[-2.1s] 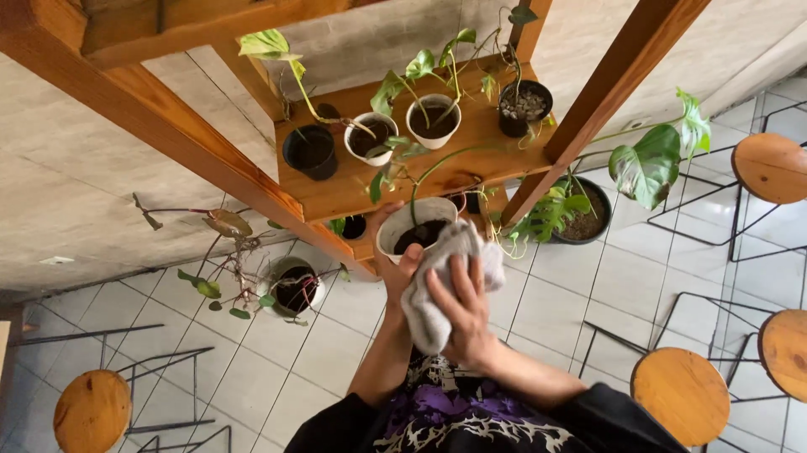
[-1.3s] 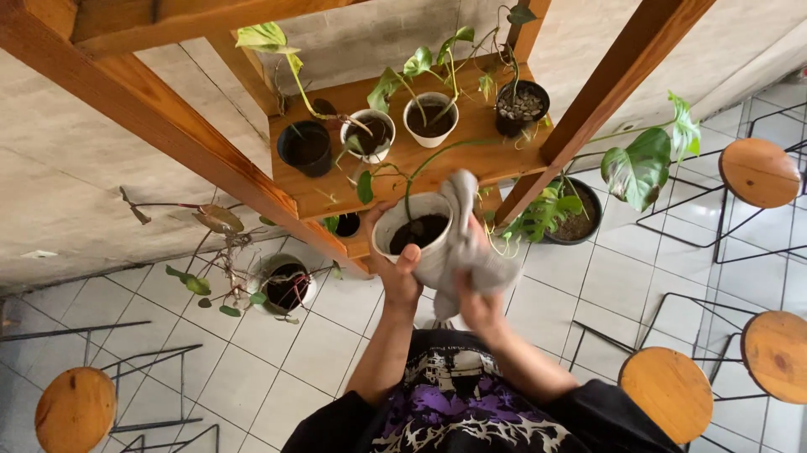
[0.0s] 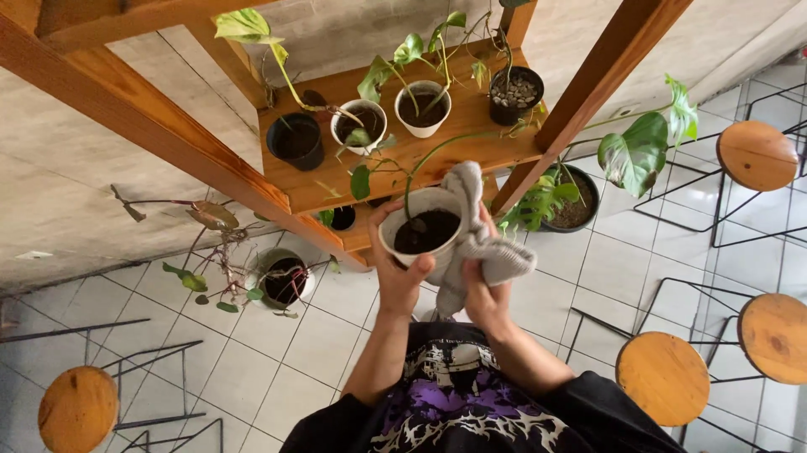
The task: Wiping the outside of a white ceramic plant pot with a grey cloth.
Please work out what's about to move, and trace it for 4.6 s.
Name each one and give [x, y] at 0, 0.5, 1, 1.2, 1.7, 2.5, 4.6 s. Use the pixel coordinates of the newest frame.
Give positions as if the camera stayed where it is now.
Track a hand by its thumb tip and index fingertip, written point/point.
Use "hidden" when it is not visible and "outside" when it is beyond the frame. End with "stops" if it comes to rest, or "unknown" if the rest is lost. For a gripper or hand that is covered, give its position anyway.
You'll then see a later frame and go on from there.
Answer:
white pot with vine plant: [422, 233] [409, 242] [380, 236] [378, 234] [382, 225] [383, 227] [372, 234]
grey cloth: [477, 243] [449, 276] [422, 276] [430, 252] [431, 233] [443, 245] [442, 255]
left hand: [433, 257]/[400, 205] [414, 271]/[389, 198] [393, 257]/[353, 210] [396, 250]/[356, 209] [404, 230]/[362, 200] [397, 249]/[361, 204] [378, 246]/[353, 207]
right hand: [460, 254]/[473, 215] [415, 275]/[453, 233] [410, 289]/[421, 245] [413, 269]/[416, 221] [420, 233]/[414, 213] [424, 249]/[440, 217] [430, 280]/[435, 262]

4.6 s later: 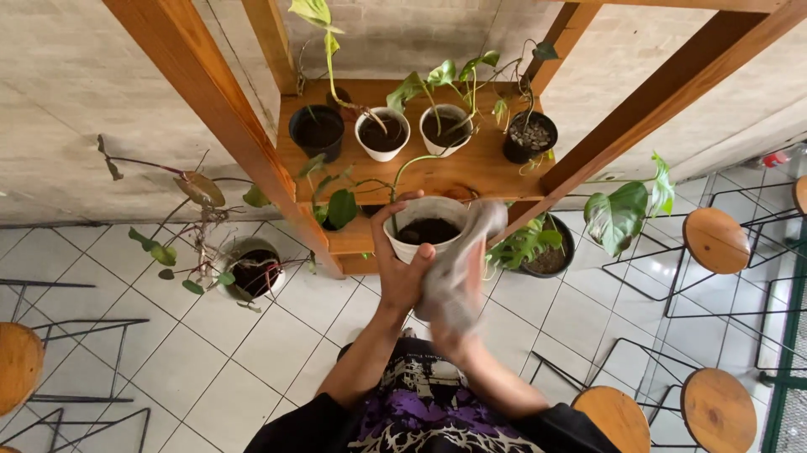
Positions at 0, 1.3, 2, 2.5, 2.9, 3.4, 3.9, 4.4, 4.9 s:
grey cloth: [456, 267] [457, 258] [436, 289] [442, 273] [451, 270] [447, 274] [441, 275] stops
right hand: [440, 289]/[450, 272] [422, 280]/[459, 236] [414, 319]/[426, 280] [413, 307]/[434, 262] [424, 272]/[437, 237] [427, 288]/[435, 258] [409, 314]/[441, 263] [418, 281]/[444, 249] [417, 278]/[434, 245]

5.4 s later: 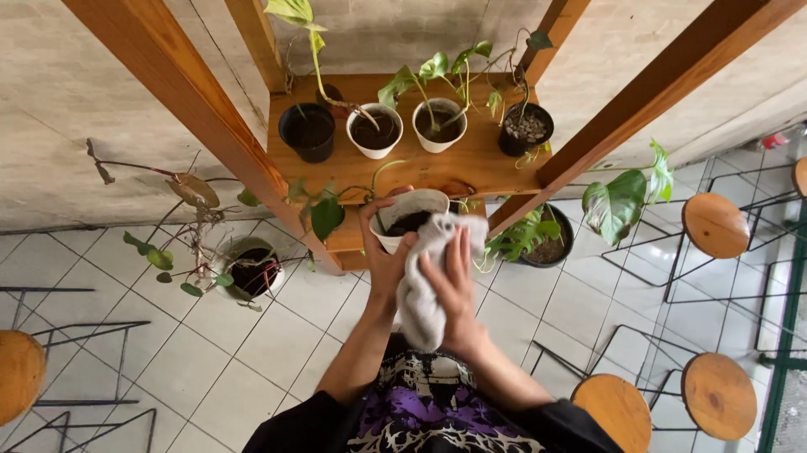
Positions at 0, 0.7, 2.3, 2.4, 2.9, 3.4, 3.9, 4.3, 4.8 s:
white pot with vine plant: [405, 221] [421, 233] [417, 228] [420, 238] [426, 227] [408, 227] stops
grey cloth: [431, 276] [464, 259] [446, 276] [468, 260] [465, 265] [454, 255] [437, 271] stops
left hand: [422, 236]/[393, 201] [404, 250]/[398, 198] [398, 244]/[389, 187] [392, 247]/[387, 185] [438, 257]/[394, 205] [407, 238]/[381, 205] [409, 237]/[390, 206] [403, 234]/[386, 202] [408, 238]/[383, 203]
right hand: [409, 290]/[419, 257] [439, 265]/[464, 220] [428, 283]/[439, 238] [451, 269]/[456, 222] [446, 260]/[468, 220] [436, 267]/[444, 230] [424, 280]/[432, 249] [423, 279]/[433, 241] [417, 279]/[440, 238]

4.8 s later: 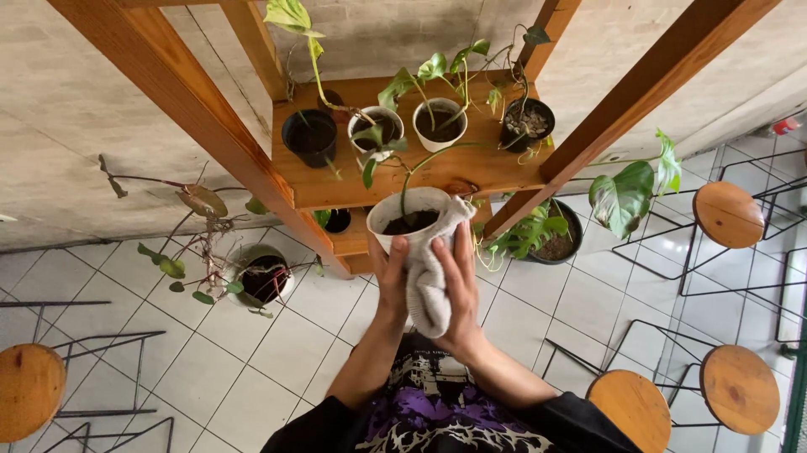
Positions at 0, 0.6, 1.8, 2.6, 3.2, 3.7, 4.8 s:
white pot with vine plant: [409, 223] [403, 219] [404, 223] [409, 226] [395, 221] [390, 218] [405, 232]
grey cloth: [432, 264] [436, 253] [428, 276] [450, 257] [430, 261] [427, 256] [453, 255]
left hand: [404, 238]/[380, 204] [403, 237]/[382, 202] [410, 229]/[392, 198] [414, 237]/[395, 209] [404, 227]/[390, 206] [393, 216]/[377, 207] [403, 237]/[378, 201]
right hand: [413, 279]/[435, 237] [416, 265]/[425, 231] [409, 299]/[412, 262] [426, 264]/[433, 232] [410, 278]/[416, 243] [410, 274]/[411, 238] [437, 247]/[442, 220]

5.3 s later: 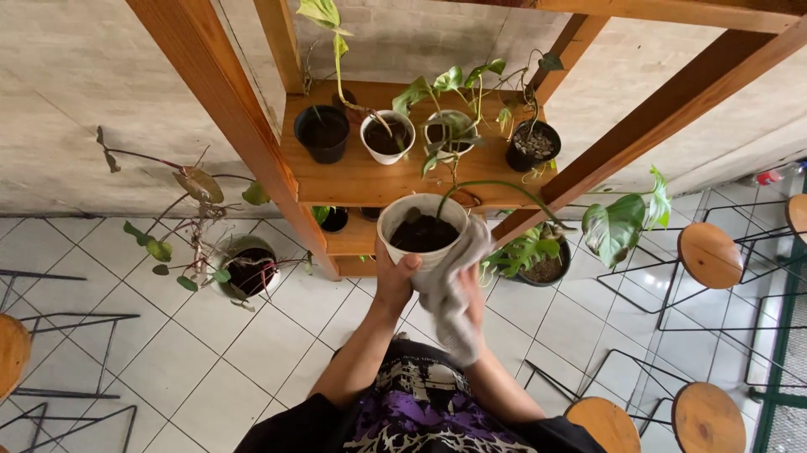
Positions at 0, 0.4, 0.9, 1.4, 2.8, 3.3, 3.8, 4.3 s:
white pot with vine plant: [421, 234] [427, 230] [410, 231] [406, 227] [411, 232] [406, 225] stops
grey cloth: [454, 284] [458, 280] [436, 291] [430, 287] [455, 268] [449, 265] [436, 283] [430, 286]
left hand: [429, 252]/[410, 209] [414, 255]/[391, 191] [412, 245]/[374, 211] [396, 237]/[382, 211] [390, 245]/[384, 201] [440, 238]/[381, 198] [411, 236]/[379, 210] [400, 238]/[385, 220]
right hand: [447, 278]/[458, 247] [463, 256]/[459, 237] [429, 288]/[436, 249] [415, 309]/[422, 269] [430, 269]/[444, 240] [440, 276]/[444, 241] [433, 273]/[434, 240] [420, 303]/[422, 269]

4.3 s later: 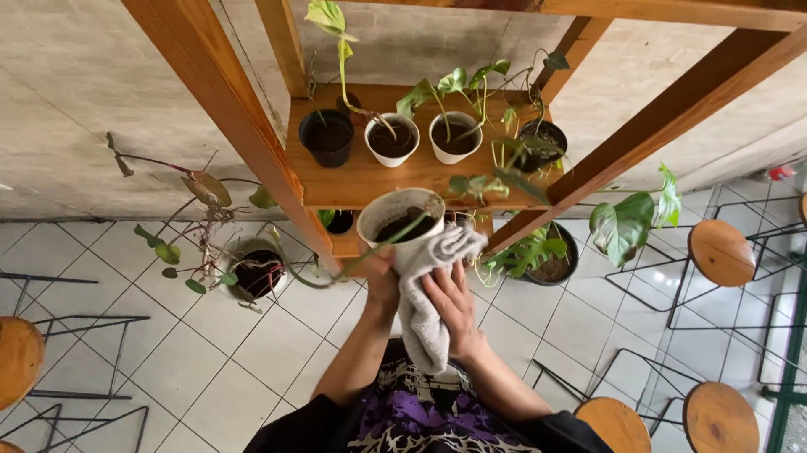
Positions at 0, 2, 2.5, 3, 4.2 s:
grey cloth: [429, 287] [438, 281] [430, 287] [429, 289] [445, 273]
left hand: [399, 239]/[383, 220] [425, 238]/[386, 206] [424, 237]/[363, 204] [427, 232]/[367, 203] [409, 227]/[361, 202]
right hand: [419, 304]/[420, 270] [447, 274]/[446, 247] [420, 286]/[426, 246] [415, 309]/[421, 272] [427, 278]/[438, 239]

